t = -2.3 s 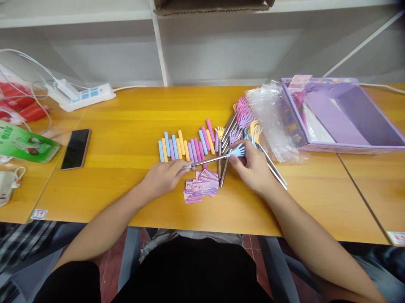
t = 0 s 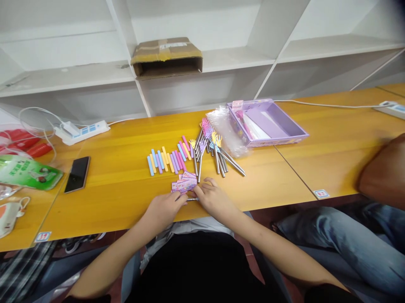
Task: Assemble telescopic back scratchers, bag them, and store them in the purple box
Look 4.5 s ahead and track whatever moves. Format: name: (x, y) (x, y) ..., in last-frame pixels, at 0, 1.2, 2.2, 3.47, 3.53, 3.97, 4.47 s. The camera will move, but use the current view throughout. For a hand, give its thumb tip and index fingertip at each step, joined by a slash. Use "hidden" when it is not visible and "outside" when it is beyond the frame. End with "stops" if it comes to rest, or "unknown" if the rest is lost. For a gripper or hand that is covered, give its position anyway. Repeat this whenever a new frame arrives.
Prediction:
blue telescopic back scratcher: (192, 199) (198, 187) (192, 189) (187, 189) (189, 187) (207, 189) (207, 191)
blue handle sleeve: hidden (126, 196) (162, 193) hidden hidden hidden hidden
left hand: (183, 202)/(182, 201) (130, 197)/(124, 200) (162, 189)/(157, 194) (165, 193)/(164, 196) (159, 192)/(158, 195) (126, 196)/(130, 200) unknown
right hand: (195, 192)/(197, 194) (259, 174)/(259, 176) (220, 181)/(217, 183) (207, 183)/(205, 183) (215, 179)/(211, 179) (264, 168)/(270, 178) (262, 176)/(268, 182)

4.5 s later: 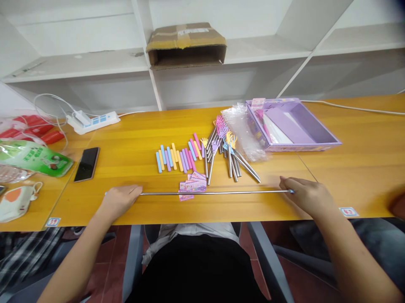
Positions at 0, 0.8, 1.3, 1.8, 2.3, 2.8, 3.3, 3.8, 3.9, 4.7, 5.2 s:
blue telescopic back scratcher: (215, 193) (213, 197) (196, 198) (190, 207) (193, 205) (205, 198) (214, 201) (214, 203) (213, 203) (199, 206) (190, 216)
blue handle sleeve: hidden (126, 199) (152, 202) (160, 210) (155, 207) (109, 207) (111, 206) (110, 207) (109, 209) (139, 213) (163, 219)
right hand: (279, 184)/(286, 191) (266, 187)/(268, 194) (220, 188)/(217, 192) (198, 198)/(197, 201) (204, 193)/(205, 201) unknown

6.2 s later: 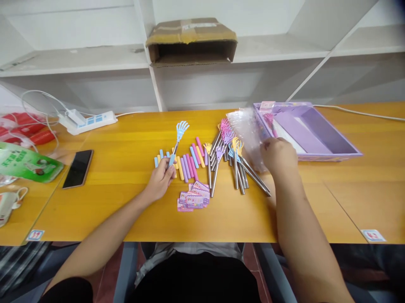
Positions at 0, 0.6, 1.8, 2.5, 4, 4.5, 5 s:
blue telescopic back scratcher: (177, 146) (187, 161) (220, 157) (196, 177) (163, 162) (170, 166) (173, 167)
blue handle sleeve: (171, 161) (179, 180) (224, 171) hidden (175, 174) (179, 176) (184, 181)
clear plastic bag: (258, 147) (188, 155) (167, 153) (176, 162) (162, 161) (166, 161) (168, 161)
left hand: (173, 165)/(174, 165) (191, 187)/(192, 176) (165, 159)/(166, 163) (175, 166)/(175, 169) (181, 174)/(183, 174) (189, 183)/(189, 184) (193, 193)/(194, 186)
right hand: (263, 144)/(263, 144) (195, 185)/(180, 179) (222, 164)/(212, 165) (198, 181)/(192, 179) (203, 177)/(194, 171) (195, 193)/(195, 190) (192, 187)/(196, 181)

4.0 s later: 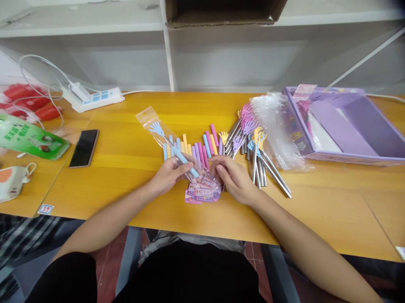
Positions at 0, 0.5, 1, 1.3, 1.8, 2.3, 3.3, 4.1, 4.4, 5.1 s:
blue telescopic back scratcher: (173, 149) (181, 153) (184, 155) (184, 156) (195, 194) (200, 222) (200, 231) (202, 232) stops
blue handle sleeve: (186, 163) (190, 166) (195, 172) (196, 172) (201, 215) (201, 242) (200, 249) stops
clear plastic bag: (172, 147) (177, 147) (178, 148) (178, 147) (197, 196) (203, 222) (202, 223) (205, 220) stops
left hand: (193, 164)/(194, 164) (202, 175)/(201, 175) (205, 186)/(205, 178) (205, 186)/(203, 181) (194, 164)/(192, 161) (206, 188)/(205, 188) (202, 178)/(200, 174) (204, 191)/(202, 177) (205, 190)/(203, 176) (203, 185)/(206, 172)
right hand: (218, 169)/(208, 161) (208, 186)/(207, 183) (205, 179)/(209, 173) (204, 180)/(210, 179) (212, 232)/(218, 223) (209, 203)/(209, 187) (212, 182)/(215, 177) (216, 177)/(213, 174) (214, 180)/(210, 177) (214, 174)/(213, 176)

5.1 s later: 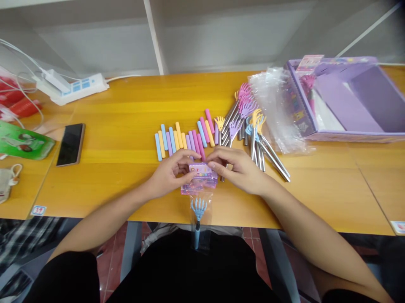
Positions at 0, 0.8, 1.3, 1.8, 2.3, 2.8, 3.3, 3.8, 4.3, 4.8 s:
blue telescopic back scratcher: (198, 222) (202, 223) (203, 222) (201, 222) (202, 222) (200, 208) (287, 74) (319, 97) (326, 91) (335, 89)
blue handle sleeve: (197, 239) (198, 239) (199, 238) (199, 238) (199, 238) (200, 226) (280, 121) (296, 118) (310, 115) (322, 112)
clear plastic bag: (201, 211) (204, 211) (206, 210) (204, 211) (204, 210) (201, 203) hidden (322, 91) (331, 83) (355, 76)
pink label card: (201, 170) (204, 175) (205, 180) (205, 183) (205, 182) (192, 163) (252, 5) (304, 59) (307, 60) (312, 57)
left hand: (197, 176)/(200, 162) (198, 179)/(206, 170) (200, 185)/(205, 174) (200, 186)/(201, 179) (201, 189)/(203, 171) (195, 184)/(198, 163) (179, 154)/(174, 145) (180, 155)/(173, 147) (156, 132)/(148, 127) (150, 128)/(143, 125)
right hand: (208, 164)/(207, 166) (209, 161)/(215, 173) (209, 160)/(215, 170) (211, 165)/(213, 176) (207, 191)/(209, 187) (215, 200)/(204, 190) (266, 114)/(265, 97) (306, 104)/(308, 107) (314, 92)/(316, 86) (275, 115)/(265, 117)

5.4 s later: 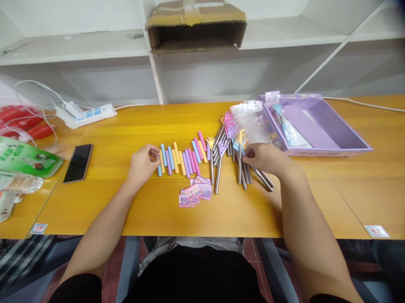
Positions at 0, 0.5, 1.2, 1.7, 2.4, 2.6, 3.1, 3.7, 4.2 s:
blue telescopic back scratcher: (252, 166) (250, 157) (255, 150) (261, 147) (273, 141) (273, 140) (225, 149) (221, 149) (210, 152)
blue handle sleeve: (159, 167) (159, 167) (159, 167) (159, 167) (156, 152) (173, 157) (180, 168) (176, 164) (168, 158)
left hand: (157, 160)/(159, 153) (158, 162)/(160, 155) (156, 160)/(161, 155) (154, 159)/(158, 153) (155, 155)/(157, 150) (170, 160)/(176, 155) (180, 168)/(186, 166) (179, 167)/(182, 162) (170, 160)/(173, 154)
right hand: (245, 158)/(249, 158) (242, 147)/(243, 148) (247, 140)/(244, 127) unknown

